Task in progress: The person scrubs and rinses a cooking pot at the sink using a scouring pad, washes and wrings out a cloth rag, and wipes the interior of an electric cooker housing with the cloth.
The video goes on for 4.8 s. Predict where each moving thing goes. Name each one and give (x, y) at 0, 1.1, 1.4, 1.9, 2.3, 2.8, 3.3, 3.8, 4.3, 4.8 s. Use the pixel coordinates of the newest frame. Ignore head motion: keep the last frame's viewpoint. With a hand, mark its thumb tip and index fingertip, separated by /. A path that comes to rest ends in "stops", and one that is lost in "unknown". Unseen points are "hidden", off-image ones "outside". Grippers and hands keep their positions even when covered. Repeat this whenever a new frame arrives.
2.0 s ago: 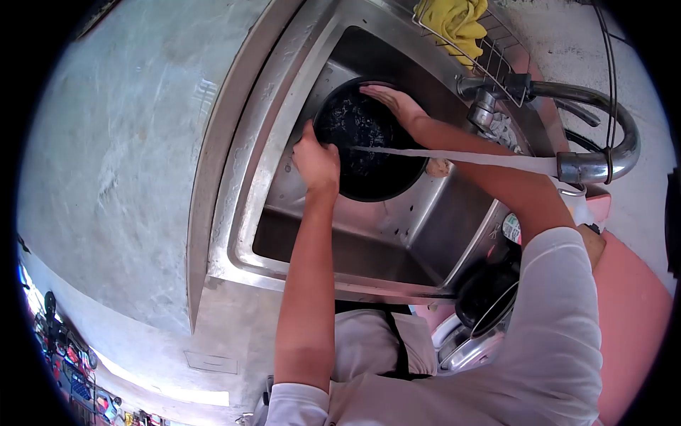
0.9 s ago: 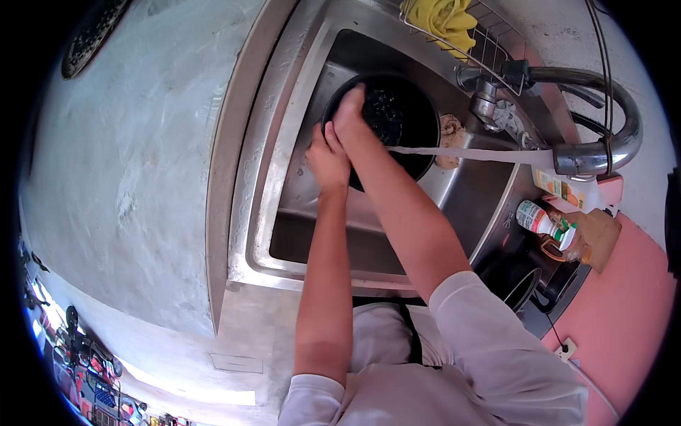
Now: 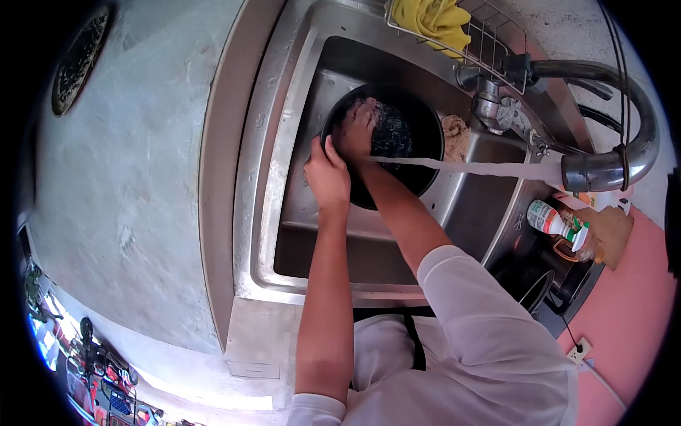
copper-colored cooking pot with black interior: (384, 145) (384, 142) (366, 161) (411, 208) (405, 186) (402, 156) (423, 175) (398, 188) (382, 132) (369, 146)
left hand: (329, 136)/(324, 139) (327, 145)/(324, 135) (322, 172)/(318, 164) (380, 181)/(387, 188) (363, 149)/(381, 152) (332, 133)/(355, 131) (376, 107)/(379, 117) (383, 129)/(336, 132) (341, 160)/(332, 138) (326, 180)/(317, 162)
right hand: (337, 127)/(356, 100) (368, 136)/(374, 113) (416, 132)/(412, 107) (361, 130)/(400, 138) (430, 80)/(448, 122) (463, 105)/(458, 138) (501, 148)/(489, 174) (458, 155)/(457, 175) (396, 181)/(408, 187) (352, 160)/(357, 162)

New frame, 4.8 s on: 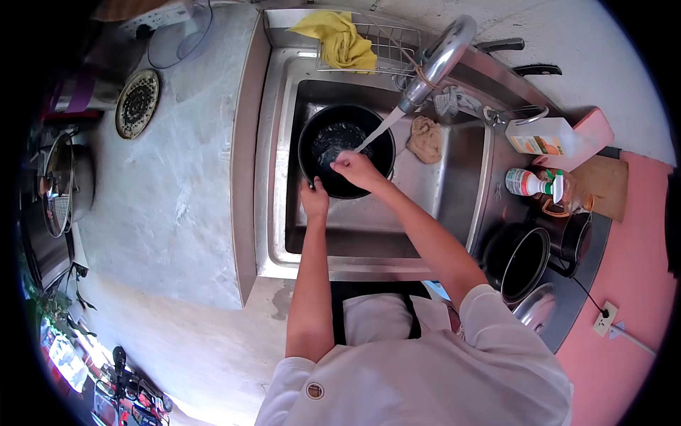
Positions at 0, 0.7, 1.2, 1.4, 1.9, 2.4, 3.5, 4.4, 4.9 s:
copper-colored cooking pot with black interior: (346, 151) (346, 152) (346, 152) (346, 152) (346, 152) (346, 152) (373, 178) (388, 177) (392, 172)
left hand: (317, 179)/(310, 168) (316, 247)/(315, 246) (317, 250)/(314, 251) (314, 246)/(313, 247) stops
right hand: (333, 162)/(338, 164) (329, 162)/(335, 162) (322, 138)/(323, 135) (325, 164)/(331, 168) (314, 149)/(322, 163) (334, 160)/(337, 157) (403, 201)/(401, 187) (422, 196)/(418, 186) (430, 190)/(422, 180)

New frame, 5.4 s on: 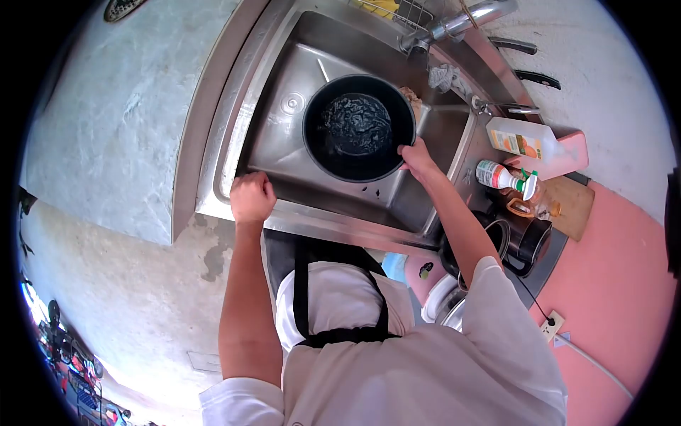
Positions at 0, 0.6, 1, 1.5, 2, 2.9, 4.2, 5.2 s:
copper-colored cooking pot with black interior: (359, 128) (347, 128) (331, 91) (356, 89) (338, 99) (363, 136) (57, 185) (56, 97)
left hand: (266, 183)/(265, 186) (267, 171)/(271, 163) (293, 127)/(284, 117) (298, 154)/(288, 106) (321, 127)/(327, 120) (305, 124)/(316, 108) unknown
right hand: (398, 150)/(395, 135) (374, 163)/(378, 147) (342, 132)/(351, 117) (330, 118)/(325, 108) (395, 151)/(414, 127) (383, 159)/(362, 156) (358, 167)/(362, 152) (390, 199)/(392, 197)

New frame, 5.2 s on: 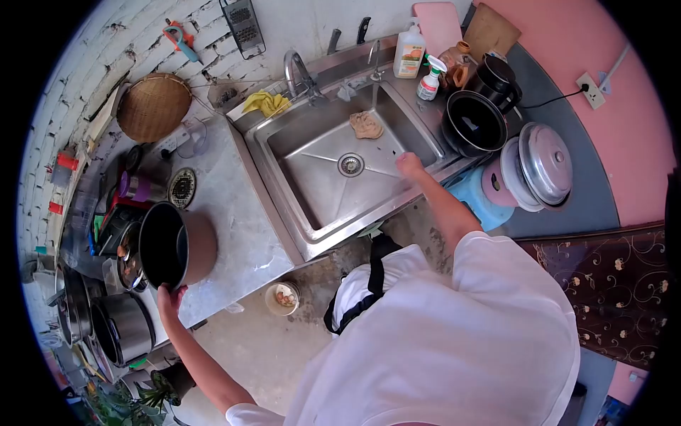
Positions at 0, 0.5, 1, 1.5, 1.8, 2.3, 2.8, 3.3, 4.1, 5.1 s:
beige cloth rag: (366, 125) (363, 122) (343, 116) (312, 142) (306, 140) (297, 139) (309, 135) (302, 127) (300, 139) (312, 140)
left hand: (165, 280)/(178, 282) (288, 376)/(294, 375) (326, 232)/(335, 235) (309, 145)/(303, 136) (307, 136)/(302, 130) (295, 130)/(294, 131) (302, 134)/(307, 139) (307, 116)/(301, 115) (276, 142)/(277, 146) (303, 126)/(306, 126)
right hand: (394, 163)/(397, 162) (368, 130)/(372, 124) (342, 106)/(340, 102) (304, 129)/(297, 124) (292, 124)/(287, 119) (299, 127)/(295, 128) (297, 117)/(299, 119) (296, 109)/(294, 118) (285, 123)/(288, 127) (306, 120)/(302, 129)

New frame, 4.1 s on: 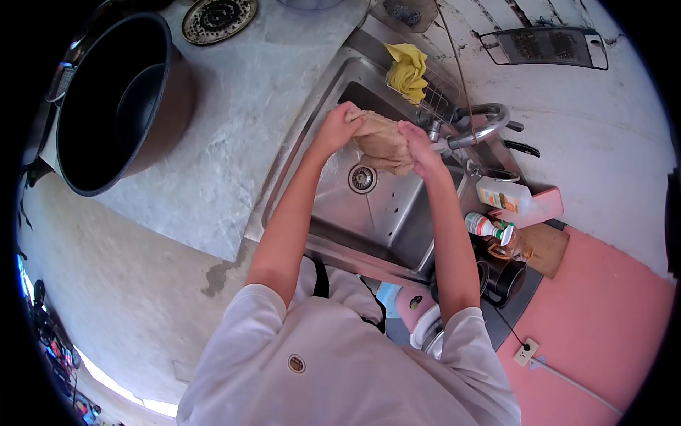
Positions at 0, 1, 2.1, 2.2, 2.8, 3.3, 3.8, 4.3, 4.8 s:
beige cloth rag: (381, 142) (382, 148) (364, 132) (366, 134) (394, 141) (375, 147) (386, 143) (416, 148) (404, 141)
left hand: (365, 118)/(359, 116) (394, 128)/(397, 132) (349, 141)/(340, 139) (351, 131)/(357, 130) (376, 132)/(389, 139) (352, 142)/(364, 146) (391, 154)/(396, 138) (415, 143)/(409, 132) (391, 113)/(391, 112)
right hand: (398, 122)/(393, 125) (411, 146)/(396, 144) (388, 116)/(381, 114) (396, 115)/(383, 112) (407, 125)/(397, 129) (389, 123)/(381, 129) (401, 133)/(396, 121) (421, 146)/(417, 138) (427, 152)/(427, 149)

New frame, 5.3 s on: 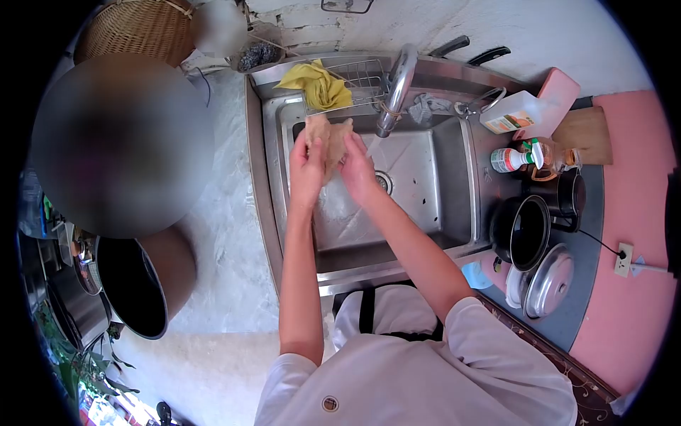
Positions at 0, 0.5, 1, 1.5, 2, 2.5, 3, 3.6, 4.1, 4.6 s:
beige cloth rag: (328, 143) (358, 152) (367, 162) (384, 170) (328, 161) (358, 158) (369, 168) (385, 189) (425, 237) hidden
left hand: (319, 138)/(323, 125) (340, 163)/(348, 172) (356, 144)/(363, 138) (349, 145)/(347, 145) (321, 190)/(308, 183) (340, 150)/(346, 144) (342, 162)/(342, 161) (380, 173)/(367, 162) (422, 230)/(430, 206) (406, 227)/(394, 205)
right hand: (348, 133)/(340, 131) (375, 131)/(354, 137) (358, 142)/(353, 150) (396, 146)/(386, 148) (325, 150)/(323, 145) (353, 135)/(351, 141) (372, 141)/(364, 146) (393, 218)/(376, 188) (421, 216)/(413, 214) (409, 230)/(406, 224)

